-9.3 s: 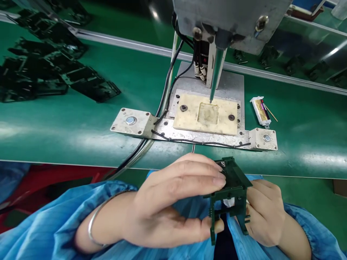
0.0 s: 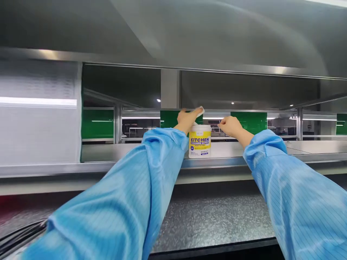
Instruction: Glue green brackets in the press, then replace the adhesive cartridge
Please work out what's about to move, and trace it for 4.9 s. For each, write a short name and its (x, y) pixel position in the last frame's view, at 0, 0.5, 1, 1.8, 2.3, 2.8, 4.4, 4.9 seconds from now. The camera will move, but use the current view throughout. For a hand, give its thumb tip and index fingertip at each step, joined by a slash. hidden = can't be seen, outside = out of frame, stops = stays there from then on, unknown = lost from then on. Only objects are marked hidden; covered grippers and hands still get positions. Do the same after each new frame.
kitchen wipes tub: (200, 142) (200, 144) (197, 144) (188, 142) (188, 142) (188, 142) hidden hidden
round white tub lid: hidden hidden (167, 158) (167, 158) (161, 158) (155, 158) hidden hidden
white wet wipe: hidden hidden (190, 111) (143, 98) hidden hidden hidden hidden
right hand: (220, 125)/(221, 129) (189, 118)/(194, 119) (193, 122)/(194, 121) (183, 135)/(182, 126) unknown

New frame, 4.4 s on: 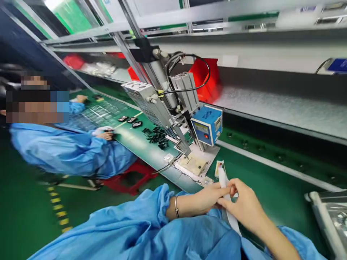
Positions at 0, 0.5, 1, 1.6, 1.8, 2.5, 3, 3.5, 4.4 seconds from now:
white wet wipe: (227, 199) (207, 187) (176, 183) (182, 178) (186, 174) (188, 166) (175, 163) stops
metal cartridge latch plate: hidden (177, 153) (177, 153) (177, 153) (177, 153) (177, 153) (178, 154) (177, 154) (166, 151)
left hand: (238, 190)/(237, 195) (204, 188)/(201, 188) (171, 183)/(176, 177) (172, 176)/(175, 174) (180, 169)/(180, 171) (183, 164)/(184, 160) (180, 154)/(177, 156) (182, 154)/(174, 153) (174, 152)/(166, 140)
right hand: (221, 201)/(226, 191) (207, 190)/(204, 194) (172, 184)/(180, 187) (185, 183)/(186, 178) (192, 174)/(192, 175) (196, 168)/(201, 163) (182, 157)/(181, 157) (180, 157)/(180, 154) (180, 153)/(179, 146)

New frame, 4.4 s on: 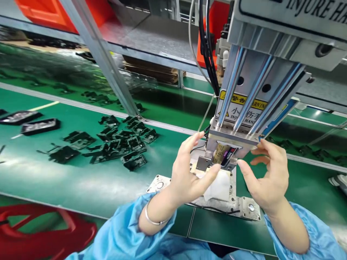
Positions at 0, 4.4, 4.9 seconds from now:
adhesive cartridge with green nozzle: (224, 155) hidden (220, 148)
right hand: (238, 160)/(255, 141) (239, 87)/(237, 51) (243, 81)/(235, 38)

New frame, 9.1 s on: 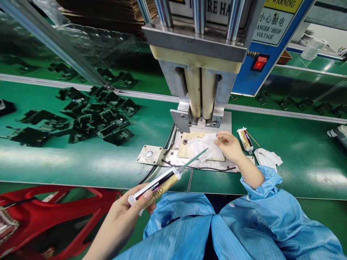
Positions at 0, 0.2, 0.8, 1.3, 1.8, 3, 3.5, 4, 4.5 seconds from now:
white wet wipe: (205, 148) (201, 150) (198, 150) (203, 147) (201, 148) (208, 150) (208, 148) stops
adhesive cartridge with green nozzle: (157, 188) (160, 185) (157, 184) (137, 197) (149, 199) hidden hidden hidden (218, 204)
left hand: (152, 189)/(156, 188) (157, 186)/(159, 185) (155, 185)/(158, 186) (134, 195)/(142, 192) (144, 207)/(151, 198) (203, 150)/(201, 147) (199, 148)/(199, 145) (195, 152)/(188, 142) (212, 197)/(217, 201)
right hand: (215, 141)/(214, 142) (211, 150)/(205, 153) (206, 150)/(201, 152) (212, 147)/(205, 142) (210, 177)/(211, 189) unknown

